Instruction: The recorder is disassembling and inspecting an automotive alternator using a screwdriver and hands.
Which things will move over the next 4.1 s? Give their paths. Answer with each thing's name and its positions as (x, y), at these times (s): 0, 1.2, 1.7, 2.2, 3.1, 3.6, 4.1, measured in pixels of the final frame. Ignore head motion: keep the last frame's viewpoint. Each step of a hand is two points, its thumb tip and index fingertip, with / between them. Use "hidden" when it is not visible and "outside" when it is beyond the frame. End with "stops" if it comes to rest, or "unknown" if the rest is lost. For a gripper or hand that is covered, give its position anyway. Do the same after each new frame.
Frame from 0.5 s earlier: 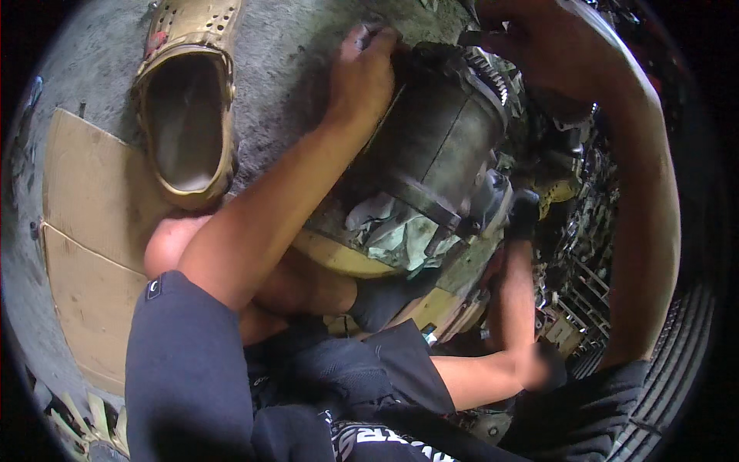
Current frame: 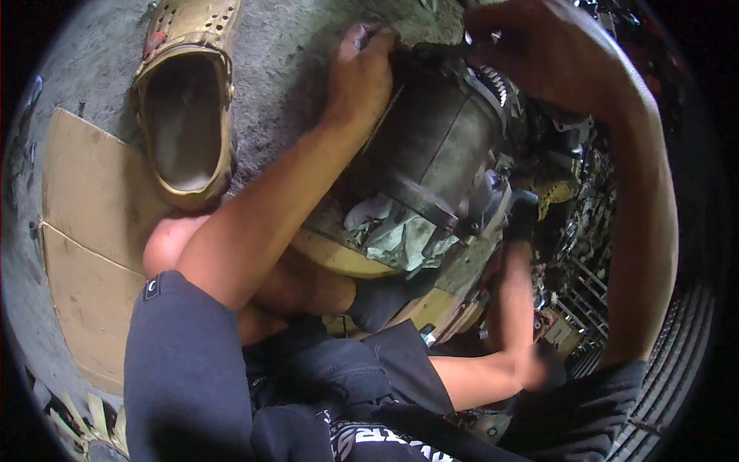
screwdriver: (460, 51) (488, 28) (495, 35) (484, 46) (461, 54) (459, 53) (462, 61)
left hand: (390, 34)/(393, 30) (350, 29)/(366, 34) (338, 27)/(357, 32) (355, 27)/(371, 34) (392, 31)/(410, 42) (391, 33)/(404, 39) (380, 34)/(390, 44)
right hand: (487, 50)/(511, 53) (457, 39)/(444, 30) (468, 37)/(460, 29) (502, 70)/(497, 44) (477, 60)/(485, 62) (477, 54)/(490, 67) (483, 65)/(488, 68)

